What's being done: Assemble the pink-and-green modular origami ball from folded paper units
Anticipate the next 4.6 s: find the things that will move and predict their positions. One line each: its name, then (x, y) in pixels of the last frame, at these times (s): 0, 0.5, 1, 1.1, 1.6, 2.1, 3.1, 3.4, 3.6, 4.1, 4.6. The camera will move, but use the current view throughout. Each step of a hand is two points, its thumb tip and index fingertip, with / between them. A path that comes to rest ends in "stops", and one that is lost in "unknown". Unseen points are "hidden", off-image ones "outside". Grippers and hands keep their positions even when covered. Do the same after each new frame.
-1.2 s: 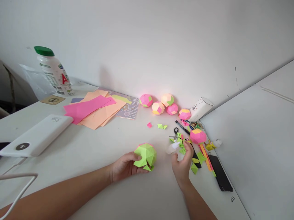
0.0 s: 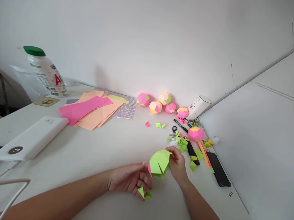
green-and-pink unfinished origami ball: (159, 163) (150, 171) (145, 152) (144, 151) (145, 148) (143, 155) (144, 163) stops
small green folded paper unit: (143, 194) (144, 193) (145, 170) (146, 168) (148, 164) (153, 169) (157, 167) stops
left hand: (147, 161)/(153, 179) (144, 163)/(156, 170) (139, 148)/(151, 153) (139, 147)/(151, 151) (139, 146)/(150, 150) (139, 149)/(150, 149) (144, 163)/(149, 149) (145, 163)/(150, 147) (145, 162)/(150, 147) (146, 162)/(149, 149) (146, 163)/(150, 150)
right hand: (165, 153)/(164, 154) (159, 158)/(156, 154) (156, 168)/(157, 165) (154, 171)/(153, 167) (150, 170)/(153, 171) (156, 175)/(159, 175) (160, 162)/(161, 166) (158, 161)/(159, 164) (159, 158)/(158, 162) (159, 157)/(161, 162) (159, 159)/(161, 164)

